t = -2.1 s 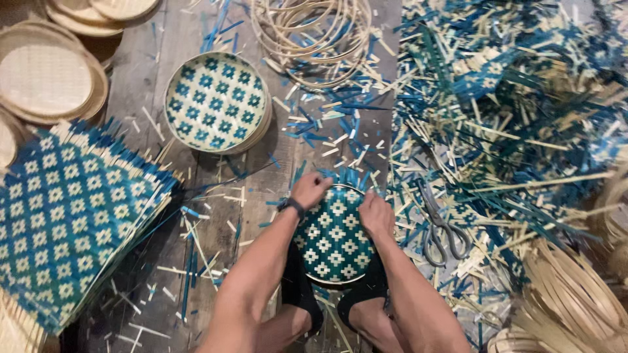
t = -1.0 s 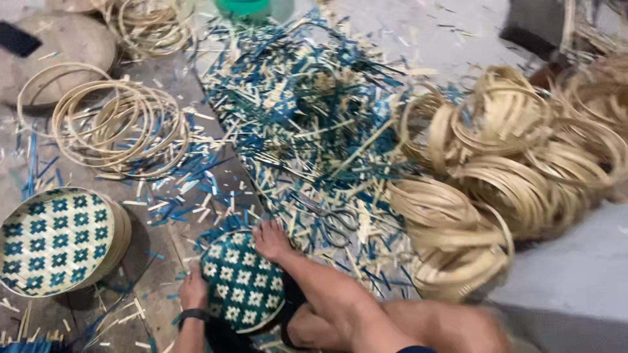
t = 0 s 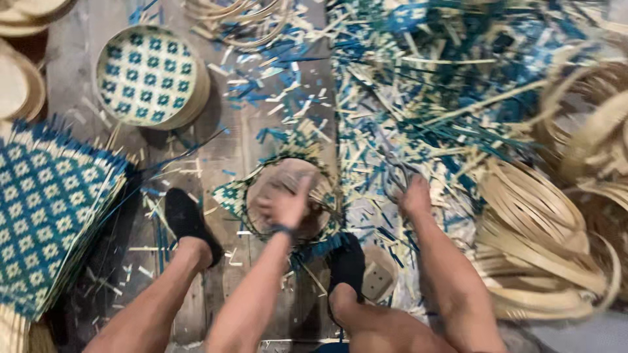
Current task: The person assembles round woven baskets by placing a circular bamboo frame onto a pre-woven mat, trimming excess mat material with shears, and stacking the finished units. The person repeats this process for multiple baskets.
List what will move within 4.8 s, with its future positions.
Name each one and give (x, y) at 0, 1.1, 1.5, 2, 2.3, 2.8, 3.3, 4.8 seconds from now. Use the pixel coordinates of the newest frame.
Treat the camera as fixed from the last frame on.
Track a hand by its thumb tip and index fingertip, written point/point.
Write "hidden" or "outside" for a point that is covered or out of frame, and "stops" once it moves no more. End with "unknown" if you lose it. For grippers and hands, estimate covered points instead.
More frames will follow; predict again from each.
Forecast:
round teal and cream woven basket: (286, 201) (299, 195) (302, 197) (296, 202) (299, 197) (301, 197) (300, 200) (291, 200)
round wooden mold with handle: (286, 199) (305, 200) (306, 206) (297, 212) (298, 205) (302, 206) (301, 209) (294, 212)
metal shears: (397, 172) (367, 198) (365, 190) (346, 178) (356, 181) (348, 174) (353, 181) (337, 177)
left hand: (299, 193)/(274, 184) (313, 218)/(300, 172) (306, 226)/(311, 179) (321, 190)/(281, 187) (323, 196)/(287, 178) (325, 216)/(299, 179) (314, 232)/(312, 186) (310, 233)/(313, 190)
right hand: (396, 192)/(412, 179) (366, 201)/(378, 198) (369, 192)/(379, 180) (367, 188)/(377, 173) (365, 194)/(374, 189) (358, 180)/(368, 161) (356, 179)/(369, 160) (357, 172)/(357, 161)

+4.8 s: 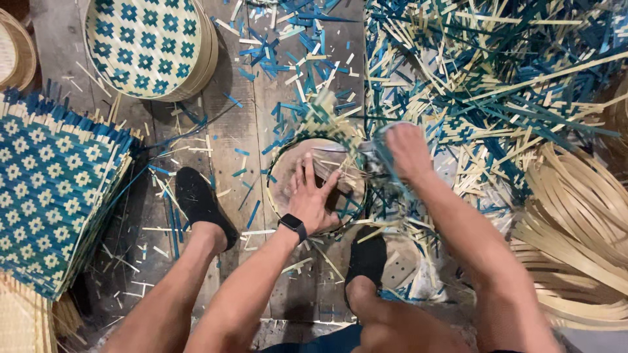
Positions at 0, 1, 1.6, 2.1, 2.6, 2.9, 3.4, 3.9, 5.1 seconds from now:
round teal and cream woven basket: (316, 186) (315, 189) (320, 191) (328, 192) (338, 190) (333, 190) (320, 194) (320, 177) (318, 168)
round wooden mold with handle: (316, 185) (315, 189) (319, 191) (321, 193) (321, 193) (321, 193) (318, 191) (322, 174) (450, 181)
metal shears: (365, 149) (378, 155) (397, 138) (466, 160) (461, 165) stops
left hand: (334, 216)/(340, 171) (335, 213)/(333, 172) (329, 214)/(351, 189) (422, 102)/(425, 110) (351, 144)/(343, 140) (354, 151)/(348, 143) (275, 178)/(270, 176) (297, 212)/(296, 215) (274, 151)/(255, 144)
right hand: (390, 149)/(391, 136) (389, 156)/(389, 149) (418, 145)/(415, 143) (452, 183)/(471, 177) (368, 194)/(375, 186) (369, 192)/(374, 190) (361, 209)/(365, 205) (360, 198)/(362, 201) (446, 186)/(485, 176)

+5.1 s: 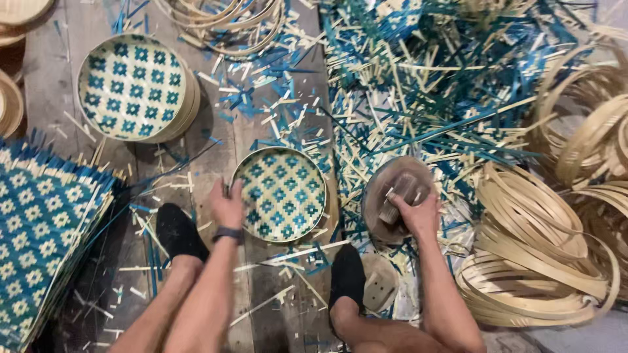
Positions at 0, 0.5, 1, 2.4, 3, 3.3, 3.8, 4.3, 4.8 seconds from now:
round teal and cream woven basket: (279, 194) (282, 167) (115, 71) (135, 56) stops
round wooden mold with handle: (397, 200) (388, 204) (389, 201) (297, 177) (291, 179) (289, 181) (293, 179) (278, 181) hidden
teal flower-patterned woven mat: (47, 235) (47, 235) (47, 235) outside outside (1, 240) (19, 231) (22, 164) (288, 180)
left hand: (238, 182)/(220, 178) (272, 224)/(280, 205) (146, 123)/(150, 108) (78, 253)/(64, 246) (82, 260)/(77, 252) (44, 264)/(16, 270) (36, 277)/(14, 305) (36, 218)/(21, 215) (238, 206)/(231, 190)
right hand: (390, 200)/(422, 190) (369, 207)/(411, 184) (373, 205)/(411, 178) (339, 197)/(336, 203) (336, 200)/(333, 203) (336, 201)/(333, 204) (343, 195)/(339, 198) (356, 174)/(344, 169) (334, 188)/(335, 178)

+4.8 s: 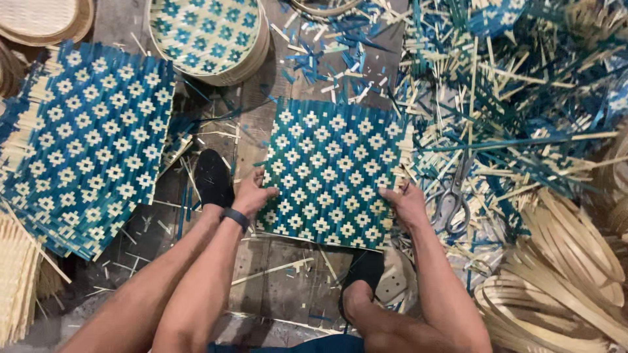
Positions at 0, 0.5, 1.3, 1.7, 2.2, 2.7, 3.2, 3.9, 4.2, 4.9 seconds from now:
thin bamboo hoop: hidden hidden outside (570, 174) (391, 192) (386, 150) (367, 263) (367, 148) (363, 202) (339, 171)
left hand: (277, 189)/(273, 173) (277, 186)/(273, 178) (272, 159)/(252, 144) (416, 152)/(428, 146) (323, 131)/(322, 153) (319, 174)/(335, 170) (344, 147)/(340, 204) (276, 139)/(289, 151) (306, 143)/(298, 163) (279, 157)/(280, 153)
right hand: (378, 193)/(380, 183) (405, 194)/(427, 182) outside outside (475, 163)/(462, 190) (470, 170)/(480, 160) (351, 208)/(350, 194) (467, 161)/(433, 172) (442, 165)/(431, 190) (397, 171)/(401, 166)

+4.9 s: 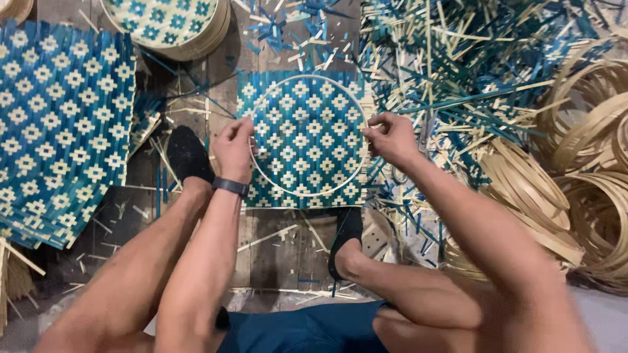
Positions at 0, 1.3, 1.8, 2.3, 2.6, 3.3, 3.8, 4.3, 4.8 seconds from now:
teal flower-patterned woven mat: (304, 139) (304, 139) (299, 137) (303, 137) (300, 132) (298, 149) (299, 156) (297, 160) (299, 164)
thin bamboo hoop: (308, 135) (305, 146) (304, 147) (305, 144) (302, 145) (298, 150) (299, 155) (297, 158) (299, 163)
left hand: (247, 123)/(247, 120) (259, 151)/(253, 146) (289, 112)/(281, 95) (293, 102)/(293, 96) (293, 98)/(296, 92) (293, 107)/(284, 119) (294, 107)/(283, 103) (259, 119)/(261, 135) (262, 127)/(261, 143)
right hand: (364, 132)/(367, 128) (353, 143)/(357, 137) (303, 203)/(297, 158) (284, 198)/(282, 164) (282, 185)/(282, 160) (320, 115)/(330, 118) (300, 96)/(303, 99) (268, 111)/(291, 118) (269, 113)/(289, 119)

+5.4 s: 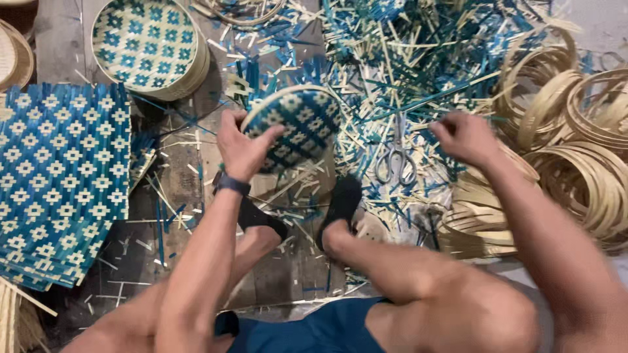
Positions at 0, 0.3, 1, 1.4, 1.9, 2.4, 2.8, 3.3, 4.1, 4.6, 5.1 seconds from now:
round wooden mold with handle: hidden (295, 168) (286, 169) (285, 167) (295, 174) (294, 176) (295, 178) (299, 180) (299, 192) (300, 184) (293, 184)
metal shears: (396, 154) (400, 163) (383, 207) (365, 220) (352, 194) (346, 172) (343, 166) (346, 160) (341, 167) (343, 166) (351, 166)
teal flower-patterned woven mat: (291, 127) (297, 168) (286, 170) (286, 168) (296, 174) (294, 177) (295, 178) (299, 180) (298, 190) (299, 184) (291, 184)
thin bamboo hoop: (291, 126) hidden hidden hidden hidden hidden hidden (300, 181) (299, 193) (299, 187) (294, 186)
left hand: (279, 133)/(250, 123) (281, 201)/(289, 190) (306, 174)/(261, 155) (309, 173)/(266, 153) (315, 179)/(272, 159) (314, 187)/(277, 156) (312, 194)/(282, 156) (308, 205)/(295, 157) (292, 212)/(318, 174) (321, 198)/(283, 167) (314, 181)/(282, 165)
right hand: (433, 128)/(441, 131) (389, 184)/(401, 179) (374, 213)/(380, 215) (361, 230)/(368, 217) (348, 197)/(360, 192) (358, 180)/(366, 170) (354, 173)/(362, 166) (359, 159)/(362, 157) (355, 158)/(358, 155) (359, 168)/(366, 166) (363, 169)/(366, 167)

